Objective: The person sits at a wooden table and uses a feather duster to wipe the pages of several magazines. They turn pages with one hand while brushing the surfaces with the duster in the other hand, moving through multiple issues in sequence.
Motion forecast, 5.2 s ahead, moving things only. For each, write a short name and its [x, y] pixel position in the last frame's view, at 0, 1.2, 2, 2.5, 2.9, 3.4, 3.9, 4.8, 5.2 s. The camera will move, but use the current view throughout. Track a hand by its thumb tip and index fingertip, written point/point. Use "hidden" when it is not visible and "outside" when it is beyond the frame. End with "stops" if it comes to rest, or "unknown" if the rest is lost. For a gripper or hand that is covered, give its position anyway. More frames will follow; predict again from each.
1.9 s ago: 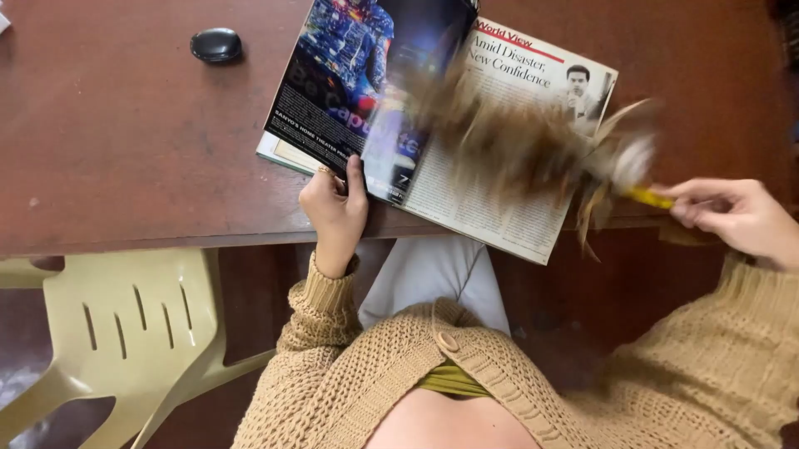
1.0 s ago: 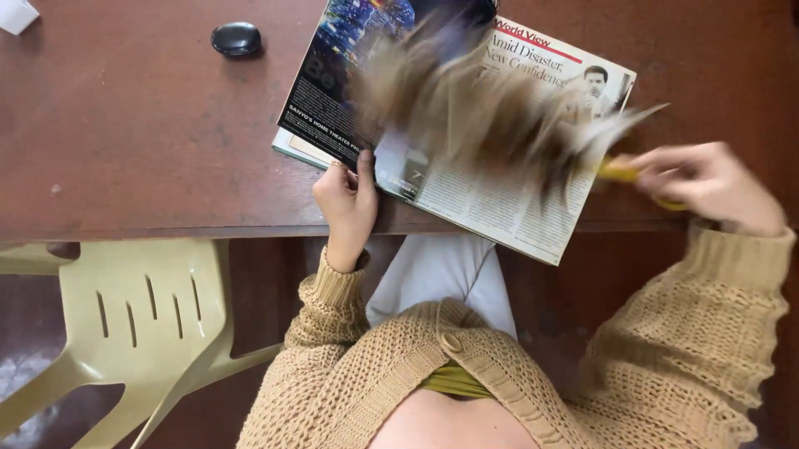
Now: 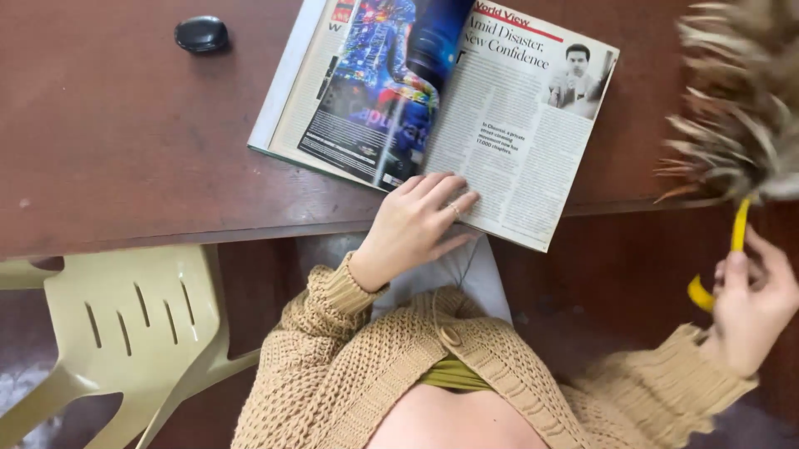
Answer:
feather duster with yellow handle: [743, 125] [592, 139] [424, 124] [550, 177] [707, 145] [674, 157] [670, 153] [716, 137] [566, 152]
open bound magazine volume: [437, 110] [420, 117] [425, 115] [427, 113] [433, 111] stops
left hand: [477, 236]/[473, 196] [345, 151]/[335, 185] [353, 153]/[342, 184] [331, 150]/[285, 165] [470, 222]/[453, 171] [463, 220]/[450, 173] [448, 169]/[443, 174] [447, 202]/[468, 180] [471, 210]/[480, 204]
right hand: [736, 254]/[746, 229] [664, 275]/[660, 259] [571, 205]/[545, 179] [639, 297]/[633, 280] [716, 269]/[722, 242] [685, 271]/[689, 247] [685, 268]/[687, 246] [735, 261]/[749, 234] [686, 248]/[677, 231]

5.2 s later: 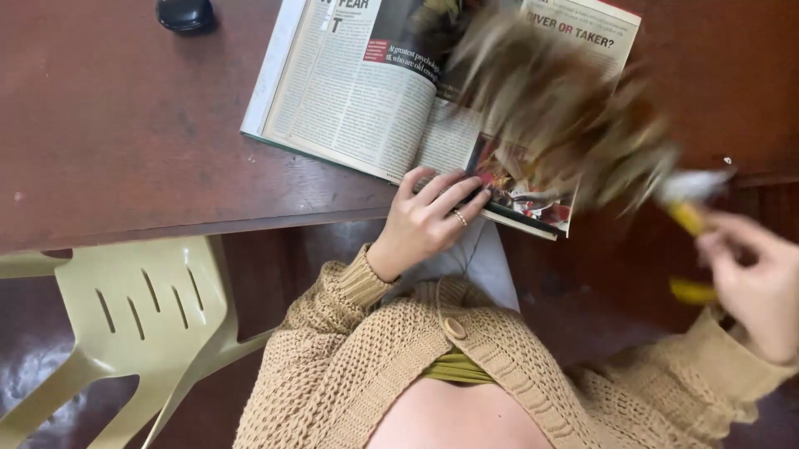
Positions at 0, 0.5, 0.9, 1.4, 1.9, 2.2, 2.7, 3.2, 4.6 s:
feather duster with yellow handle: [581, 131] [479, 83] [506, 2] [405, 99] [507, 2] [525, 90] [731, 98] [702, 98] [184, 357]
open bound magazine volume: [439, 95] [446, 92] [438, 87] [438, 92] [438, 89] [438, 98] [441, 84] [430, 92] [430, 116]
left hand: [477, 201]/[487, 195] [483, 202]/[492, 192] [486, 193]/[485, 179] [347, 147]/[340, 150] [341, 156]/[342, 174] [372, 163]/[376, 161] [486, 213]/[479, 181] [496, 199]/[490, 206] [503, 206]/[486, 207]
right hand: [710, 235]/[701, 216] [658, 129]/[629, 103] [660, 38]/[609, 3] [584, 142]/[545, 125] [649, 87]/[608, 51] [660, 196]/[643, 168] [737, 239]/[742, 209] [710, 231]/[717, 207] [444, 367]/[439, 376]

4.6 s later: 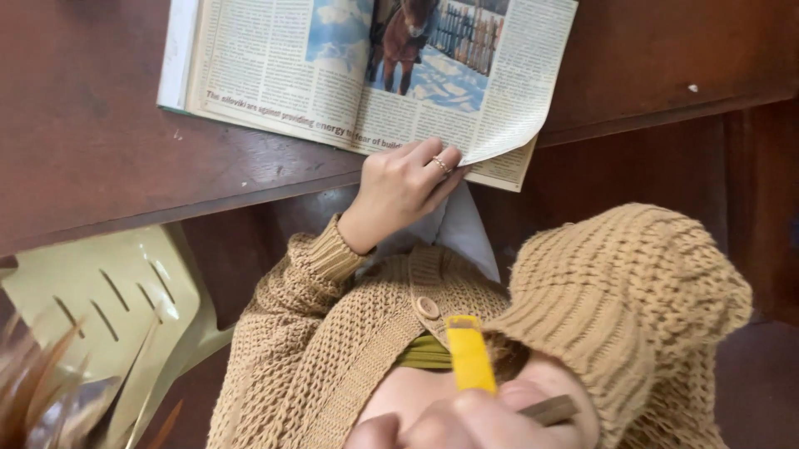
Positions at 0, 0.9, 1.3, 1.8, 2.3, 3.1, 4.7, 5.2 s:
feather duster with yellow handle: [56, 399] outside [498, 43] [709, 12] [520, 59] [615, 4] hidden hidden
open bound magazine volume: [372, 69] [368, 47] [364, 55] [371, 58] [372, 57] [362, 49] [379, 45] [377, 46]
left hand: [464, 164]/[446, 168] [252, 117]/[255, 142] [238, 113]/[245, 133] [445, 156]/[464, 155] [455, 169]/[458, 172] [241, 117]/[244, 128] [426, 174]/[406, 117] [423, 160]/[404, 119]
right hand: [396, 356]/[391, 367] [588, 84]/[551, 66] [630, 148]/[625, 136] [747, 125]/[739, 137] [678, 137]/[669, 124] [680, 125]/[677, 112] unknown

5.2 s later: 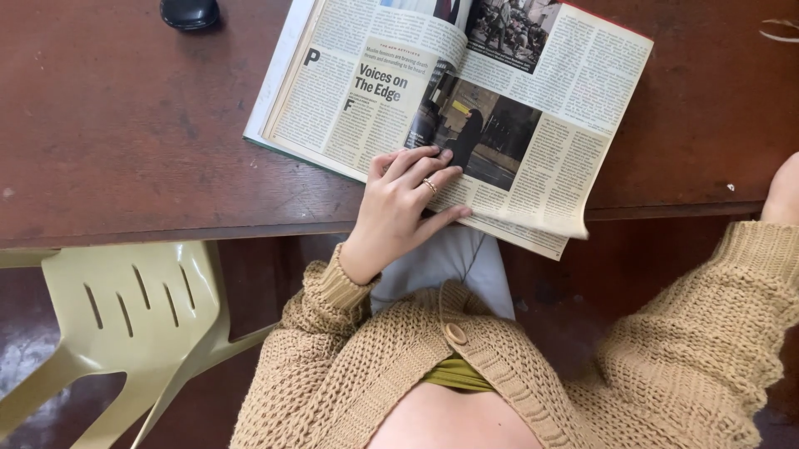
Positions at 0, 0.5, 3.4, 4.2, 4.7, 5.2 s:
feather duster with yellow handle: hidden [760, 9] hidden [635, 0] [610, 99] [593, 167]
left hand: [471, 211]/[460, 172] [468, 208]/[459, 170] [366, 162]/[363, 168] [495, 222]/[479, 182] [496, 211]/[487, 190] [343, 136]/[333, 168]

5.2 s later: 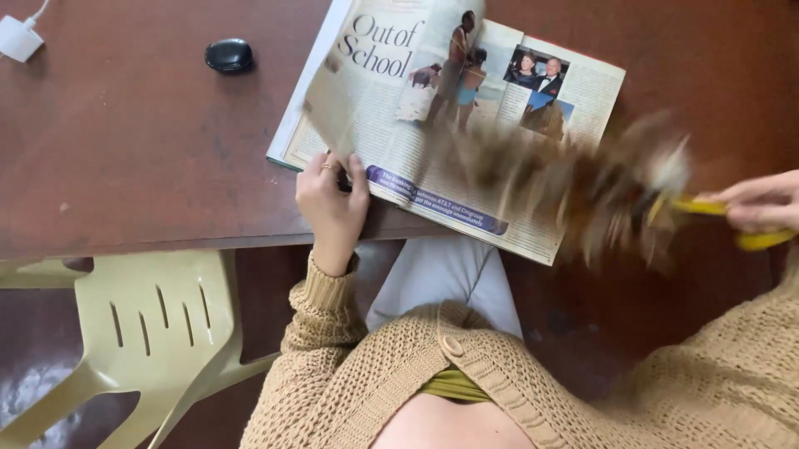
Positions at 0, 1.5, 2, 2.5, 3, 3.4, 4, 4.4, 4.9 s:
feather duster with yellow handle: [587, 187] [778, 13] [774, 25] [772, 30] [590, 126] outside [471, 43] [550, 67] [761, 51]
open bound magazine volume: [447, 125] [446, 118] [451, 117] [454, 118] [436, 121] [434, 111] [438, 114] [430, 117] [439, 117]
left hand: [352, 156]/[343, 184] [470, 199]/[465, 163] [461, 229]/[450, 135] [468, 217]/[453, 133] [468, 218]/[447, 143] [437, 184]/[440, 163] [336, 147]/[323, 170] [365, 159]/[319, 135] [480, 229]/[484, 189]
right hand: [731, 216]/[711, 203] outside outside outside/[796, 122] [748, 170]/[728, 154] [772, 118]/[760, 109] [634, 100]/[614, 81] [685, 164]/[677, 136] [784, 164]/[788, 144]

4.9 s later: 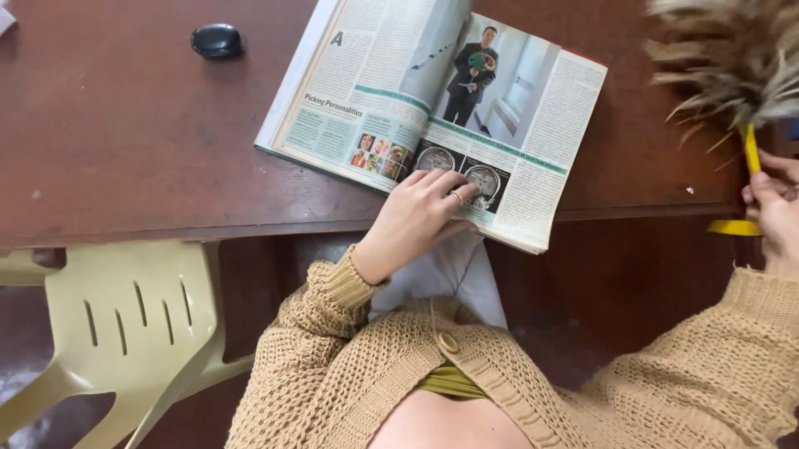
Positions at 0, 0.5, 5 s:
feather duster with yellow handle: [734, 62] [717, 74] hidden
left hand: [471, 226]/[476, 187] [413, 164]/[407, 163] [339, 145]/[330, 169]

